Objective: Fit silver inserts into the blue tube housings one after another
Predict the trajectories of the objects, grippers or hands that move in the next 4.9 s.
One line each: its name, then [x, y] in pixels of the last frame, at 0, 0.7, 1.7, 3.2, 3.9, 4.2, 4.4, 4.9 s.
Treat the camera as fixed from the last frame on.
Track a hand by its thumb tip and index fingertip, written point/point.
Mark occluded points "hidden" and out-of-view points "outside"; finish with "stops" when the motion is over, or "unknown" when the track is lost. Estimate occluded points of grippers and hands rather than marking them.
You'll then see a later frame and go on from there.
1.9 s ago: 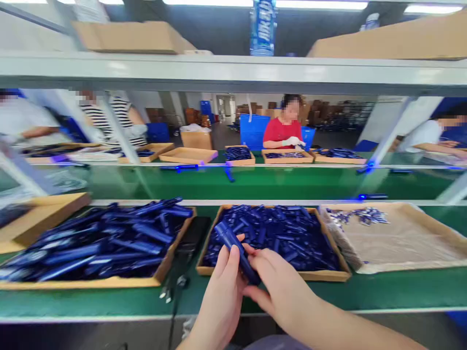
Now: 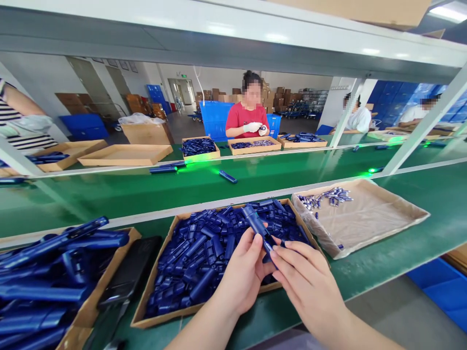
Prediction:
blue tube housing: [260, 231] [270, 248] [266, 247] [263, 242] [258, 235] [265, 240] [267, 242] [256, 241]
silver and blue insert: [270, 244] [267, 254] [261, 255] hidden hidden hidden hidden hidden
blue plastic cover: hidden hidden hidden hidden [278, 229] [272, 253] hidden hidden
left hand: [261, 233]/[266, 225] [265, 234]/[272, 234] [265, 238]/[270, 239] [261, 233]/[265, 229] [259, 233]/[266, 231] [267, 239]/[276, 240] [271, 244]/[278, 243] [267, 240]/[276, 243]
right hand: [283, 270]/[267, 254] [310, 210]/[317, 214] [322, 219]/[311, 213] [293, 255]/[274, 243] [288, 238]/[276, 231] [279, 252]/[273, 262] [273, 257]/[268, 271] [293, 224]/[289, 220]

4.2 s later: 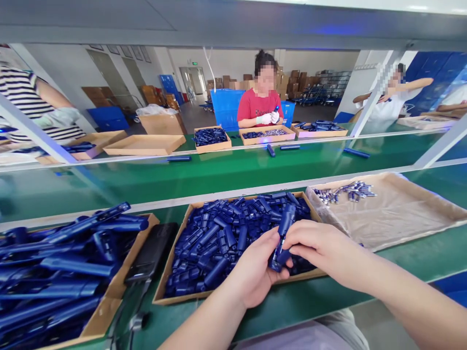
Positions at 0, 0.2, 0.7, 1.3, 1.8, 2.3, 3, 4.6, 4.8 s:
blue tube housing: [283, 237] [285, 240] [274, 240] [275, 186] [400, 139] stops
blue tube housing: hidden hidden hidden hidden hidden [158, 222] [279, 244] [296, 231] [299, 239]
silver and blue insert: hidden hidden hidden hidden hidden hidden [322, 245] [296, 240] [300, 248]
left hand: [281, 232]/[289, 234] [285, 237]/[292, 237] [281, 234]/[290, 237] [173, 244]/[178, 240] unknown
right hand: [294, 247]/[287, 256] [287, 252]/[281, 265] [310, 219]/[305, 213] [287, 172]/[292, 179] [347, 178]/[337, 178] [346, 232]/[344, 231] [328, 245]/[324, 238] [362, 234]/[357, 231] [358, 227]/[351, 224]

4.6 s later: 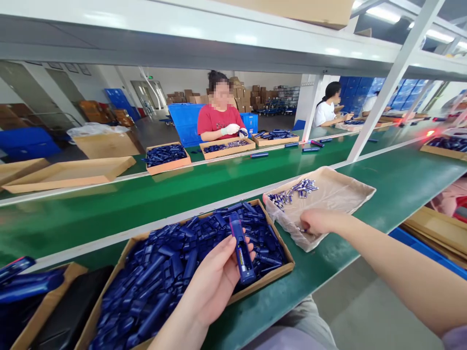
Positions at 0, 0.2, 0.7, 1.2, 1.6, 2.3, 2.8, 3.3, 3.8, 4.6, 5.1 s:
blue tube housing: [242, 249] [233, 256] [209, 255] [203, 251] [203, 267] [201, 272] [164, 260] [163, 263] [169, 272] [215, 212] [253, 168]
silver and blue insert: hidden [296, 219] [273, 246] [241, 259] [237, 270] hidden hidden hidden hidden hidden hidden
silver and blue insert: hidden hidden hidden hidden hidden [231, 284] [217, 258] [223, 257] hidden hidden hidden
blue plastic cover: hidden hidden hidden hidden hidden hidden hidden [239, 242] [228, 265] hidden hidden
left hand: [238, 241]/[243, 233] [241, 246]/[248, 239] [237, 249]/[243, 242] [233, 247]/[236, 246] [233, 250]/[248, 250] [241, 255]/[244, 268] [212, 238]/[224, 239] [216, 241]/[225, 241] [222, 242]/[235, 245] [74, 311]/[89, 299] outside
right hand: [311, 233]/[308, 231] [308, 227]/[303, 225] [279, 248]/[269, 239] [252, 263]/[244, 257] [298, 207]/[296, 208] [247, 293]/[235, 291] [251, 224]/[244, 221] [238, 229]/[237, 226] [237, 252]/[234, 237] [238, 192]/[248, 195] [290, 186]/[291, 185]

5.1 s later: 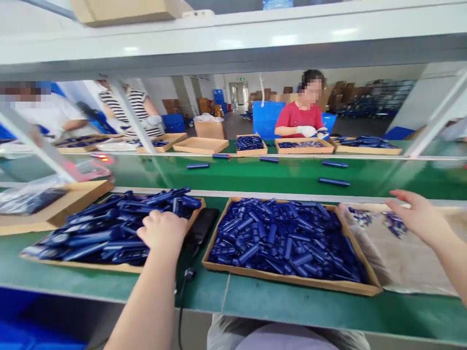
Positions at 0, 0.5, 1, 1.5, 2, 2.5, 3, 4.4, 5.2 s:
blue tube housing: hidden hidden [307, 240] [294, 233] [294, 233] [293, 235] [295, 236] [302, 241] [312, 249]
silver and blue insert: hidden hidden [329, 254] [300, 245] [292, 240] [291, 243] [293, 245] [299, 245] hidden
right hand: [385, 199]/[384, 198] [385, 225]/[392, 229] [340, 262]/[332, 256] [306, 255]/[302, 253] [377, 207]/[370, 201] [377, 217]/[372, 214] [367, 210]/[359, 213] [366, 238]/[351, 228] [332, 251]/[331, 247]

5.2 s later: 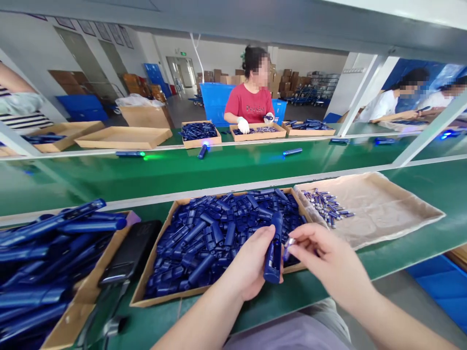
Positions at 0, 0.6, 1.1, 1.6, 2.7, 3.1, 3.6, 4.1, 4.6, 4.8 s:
blue tube housing: [274, 247] [254, 240] [262, 236] [299, 238] [286, 239] [288, 246] hidden [275, 182] [395, 141] [395, 141]
blue tube housing: hidden hidden hidden hidden hidden hidden hidden [71, 241] [53, 195] [246, 197]
silver and blue insert: [288, 249] [266, 245] [268, 248] hidden hidden hidden hidden hidden hidden hidden
blue plastic cover: hidden hidden hidden [313, 222] [284, 248] [280, 253] hidden hidden hidden hidden
left hand: [277, 225]/[280, 235] [269, 225]/[277, 232] [274, 233]/[277, 225] [290, 242]/[289, 241] [283, 231]/[288, 229] [276, 225]/[291, 237] [290, 250]/[294, 251] [88, 251]/[108, 230] [93, 187]/[94, 176] [235, 215]/[240, 195]
right hand: [293, 246]/[292, 240] [313, 214]/[306, 206] [304, 220]/[302, 220] [314, 223]/[308, 213] [293, 239]/[287, 230] [294, 241]/[281, 230] [286, 219]/[284, 219] [284, 171]/[287, 170] [352, 200]/[346, 193] [335, 242]/[327, 219]

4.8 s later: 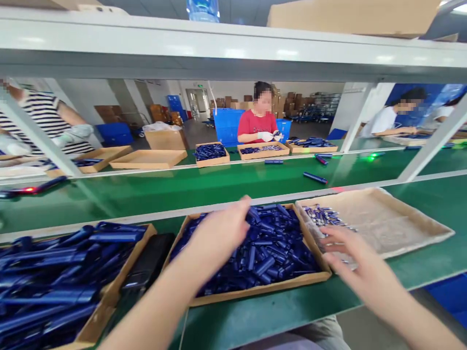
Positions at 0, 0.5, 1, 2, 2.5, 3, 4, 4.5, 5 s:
blue tube housing: [248, 212] [296, 247] [276, 251] [274, 243] [267, 238] [282, 257] [287, 268] [286, 267] [290, 266]
silver and blue insert: hidden hidden hidden [279, 252] [278, 258] [277, 264] hidden hidden hidden
left hand: [238, 228]/[243, 210] [281, 226]/[289, 227] [277, 233]/[286, 233] [271, 233]/[276, 229] [267, 232]/[271, 229] [282, 238]/[297, 246] [292, 247]/[293, 249] [290, 249]/[298, 252] [291, 244]/[295, 246]
right hand: [328, 255]/[322, 233] [322, 258]/[313, 244] [402, 184]/[401, 190] [285, 259]/[279, 260] [277, 281]/[269, 253] [337, 229]/[335, 228] [301, 282]/[287, 268] [345, 240]/[340, 241] [301, 269]/[298, 259]

